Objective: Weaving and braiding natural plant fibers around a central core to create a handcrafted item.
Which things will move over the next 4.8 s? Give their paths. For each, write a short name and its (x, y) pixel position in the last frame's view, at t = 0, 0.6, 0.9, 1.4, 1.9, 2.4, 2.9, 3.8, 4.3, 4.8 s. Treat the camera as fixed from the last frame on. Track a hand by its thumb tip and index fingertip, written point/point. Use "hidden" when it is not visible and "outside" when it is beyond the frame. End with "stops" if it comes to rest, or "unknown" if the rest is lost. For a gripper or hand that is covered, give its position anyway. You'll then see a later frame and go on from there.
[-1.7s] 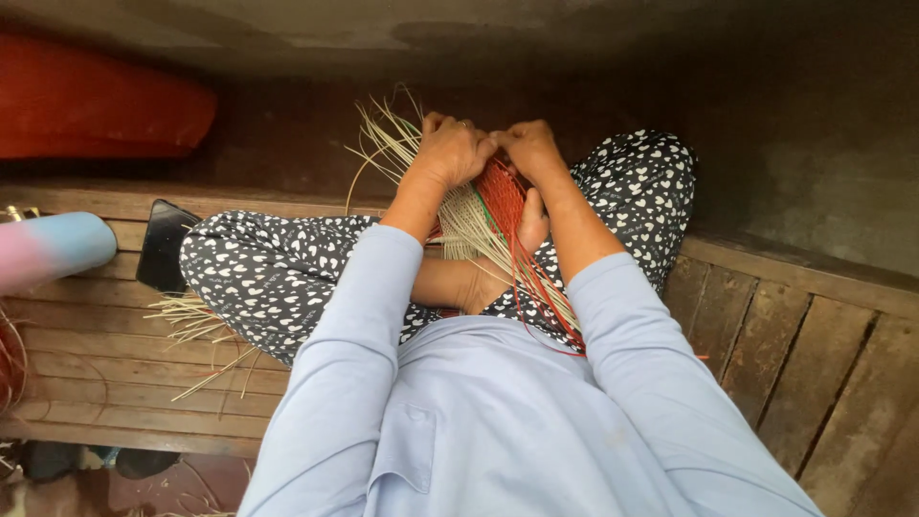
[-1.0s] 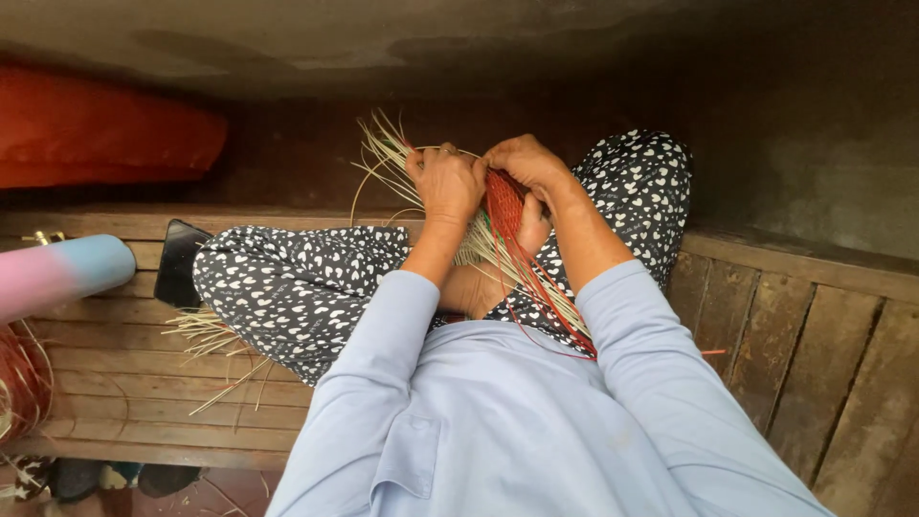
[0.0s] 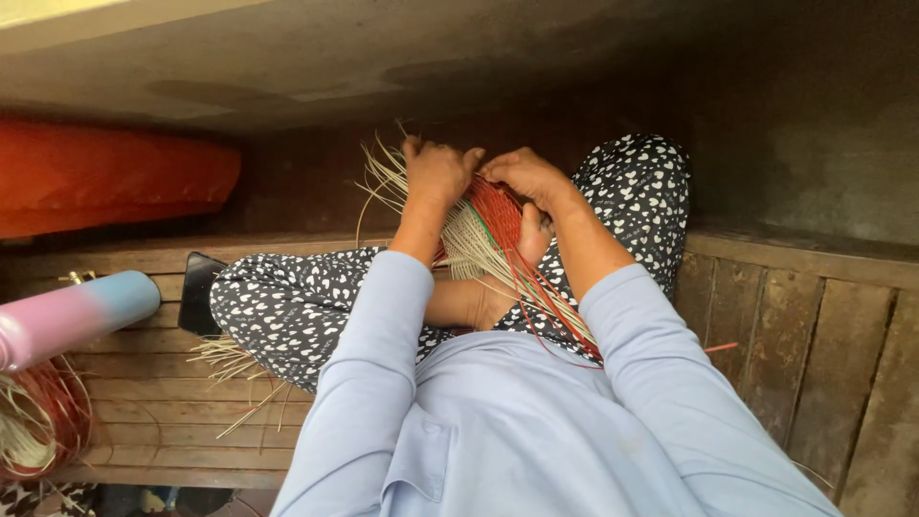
left hand: (481, 145)/(461, 162) (503, 137)/(511, 133) (498, 142)/(476, 168) (476, 168)/(461, 177) (508, 121)/(512, 125) (469, 150)/(455, 155) (506, 140)/(513, 129) (480, 174)/(466, 183) (276, 172)/(282, 173) (471, 189)/(459, 183)
right hand: (485, 171)/(479, 172) (479, 163)/(478, 165) (487, 160)/(487, 168) (484, 172)/(478, 174) (480, 155)/(480, 146) (479, 169)/(476, 171) (489, 162)/(485, 163) (484, 172)/(481, 174) (484, 175)/(476, 171) (486, 186)/(483, 178)

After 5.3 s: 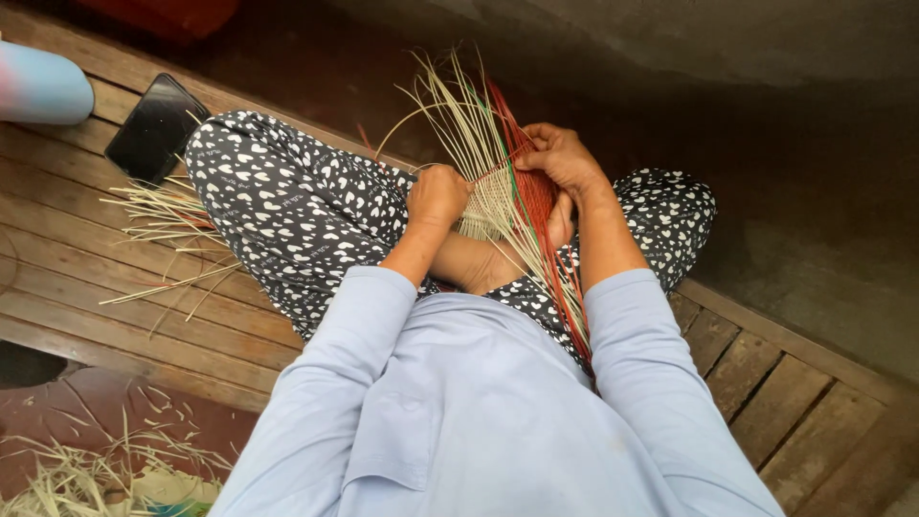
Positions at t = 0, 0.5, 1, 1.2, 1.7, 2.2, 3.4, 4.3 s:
red and cream woven fiber piece: (511, 194) (512, 191) (508, 189) (508, 190) (510, 193) (504, 194) (496, 194) (490, 203)
left hand: (463, 182)/(459, 188) (453, 179)/(460, 185) (457, 182)/(462, 181) (454, 178)/(456, 179) (252, 105)/(251, 102) (257, 246)/(257, 242) (462, 177)/(453, 175) (457, 178)/(452, 172)
right hand: (515, 161)/(515, 135) (527, 133)/(526, 128) (526, 133)/(524, 129) (529, 132)/(525, 133) (524, 139)/(525, 141) (515, 133)/(514, 136) (480, 114)/(465, 71) (462, 175)/(464, 174)

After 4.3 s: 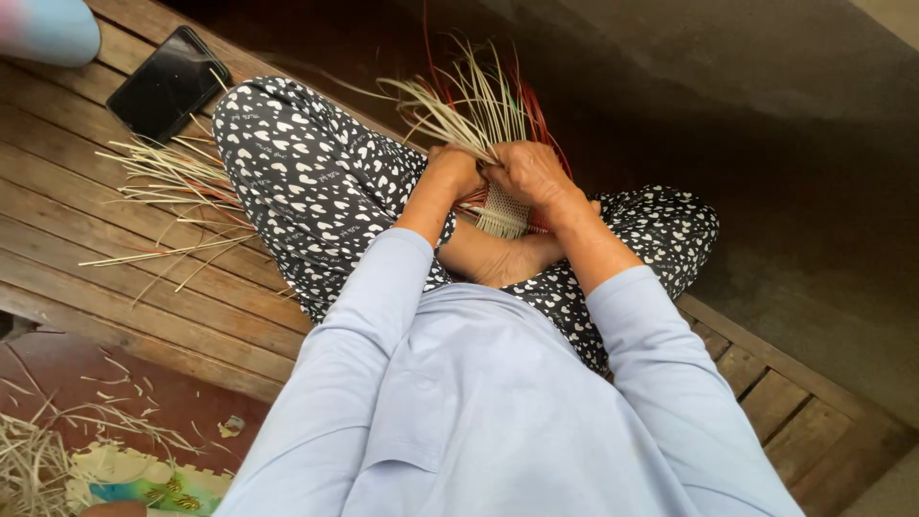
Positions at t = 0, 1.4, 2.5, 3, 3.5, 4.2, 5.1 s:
right hand: (492, 170)/(493, 169) (498, 174)/(503, 171) (496, 161)/(497, 160) (498, 179)/(501, 171) (499, 163)/(503, 160) stops

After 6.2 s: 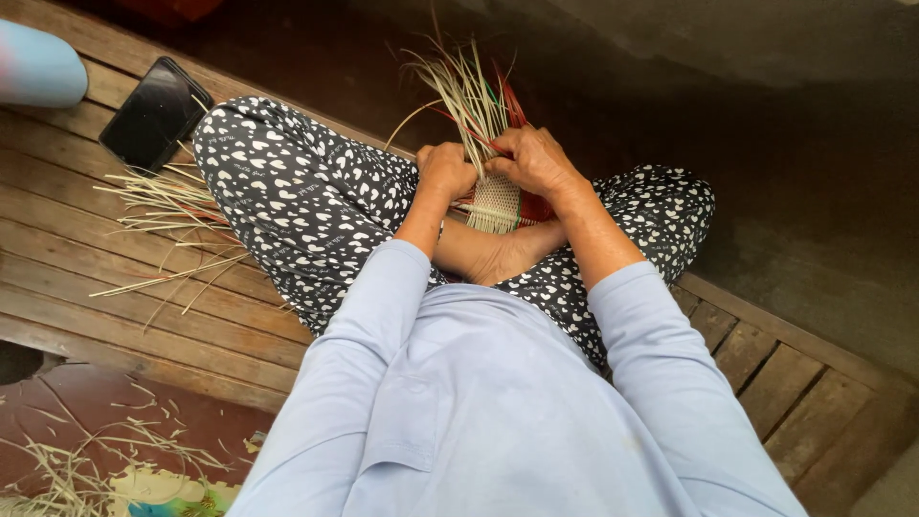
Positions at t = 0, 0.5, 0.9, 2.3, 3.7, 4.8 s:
left hand: (472, 165)/(472, 171) (493, 164)/(477, 170) (473, 166)/(468, 168) (480, 168)/(473, 172) (474, 162)/(474, 168) (488, 172)/(482, 176)

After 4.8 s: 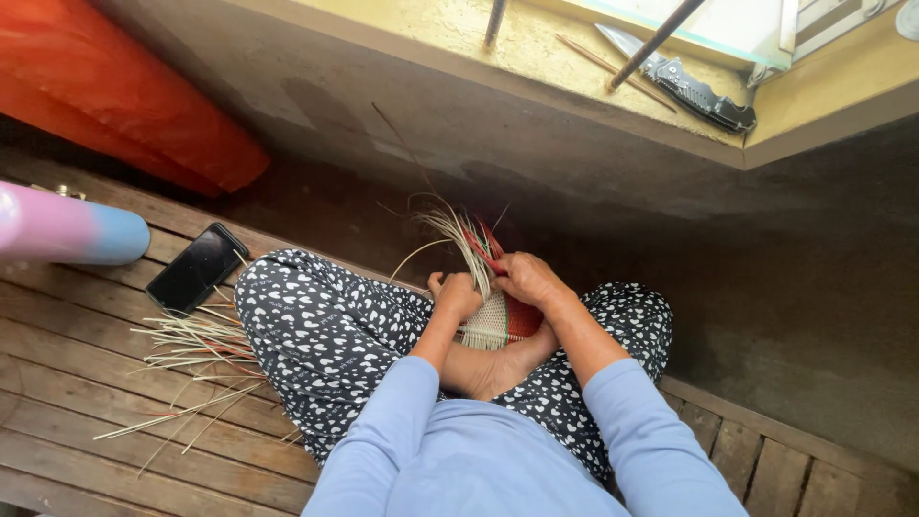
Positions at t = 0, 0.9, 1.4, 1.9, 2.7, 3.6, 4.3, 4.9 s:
left hand: (480, 292)/(474, 296) (488, 285)/(480, 292) (476, 287)/(471, 287) (486, 282)/(482, 289) (487, 285)/(480, 291) (487, 282)/(479, 290) (489, 281)/(481, 289) (495, 281)/(484, 286)
right hand: (490, 285)/(490, 276) (487, 277)/(487, 271) (490, 291)/(491, 281) (492, 275)/(500, 268) (496, 274)/(502, 269) (496, 276)/(501, 270) (488, 262)/(500, 256) (506, 268)/(509, 263)

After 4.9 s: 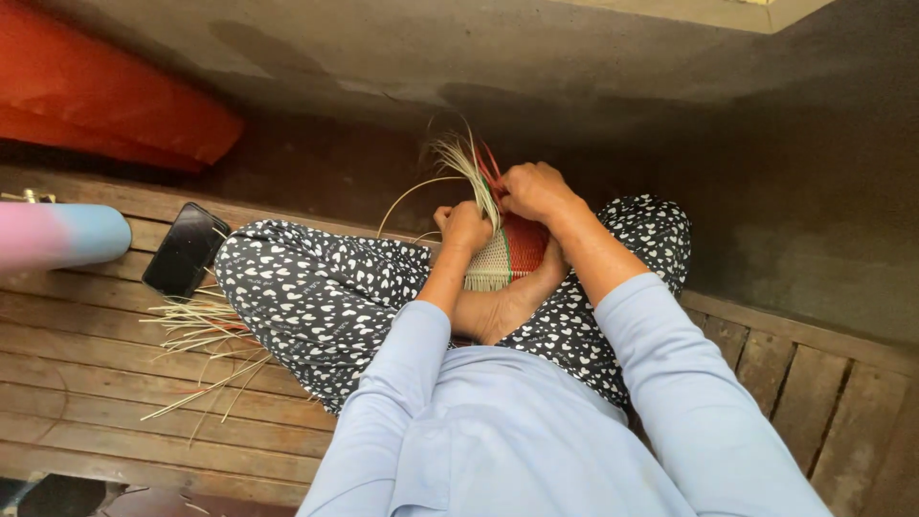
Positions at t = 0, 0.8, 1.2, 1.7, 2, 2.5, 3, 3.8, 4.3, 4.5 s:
right hand: (498, 203)/(501, 196) (500, 216)/(498, 206) (499, 208)/(506, 203) (497, 209)/(505, 204) (509, 223)/(516, 217) (501, 202)/(506, 201) (502, 214)/(507, 211) (505, 211)/(506, 204) stops

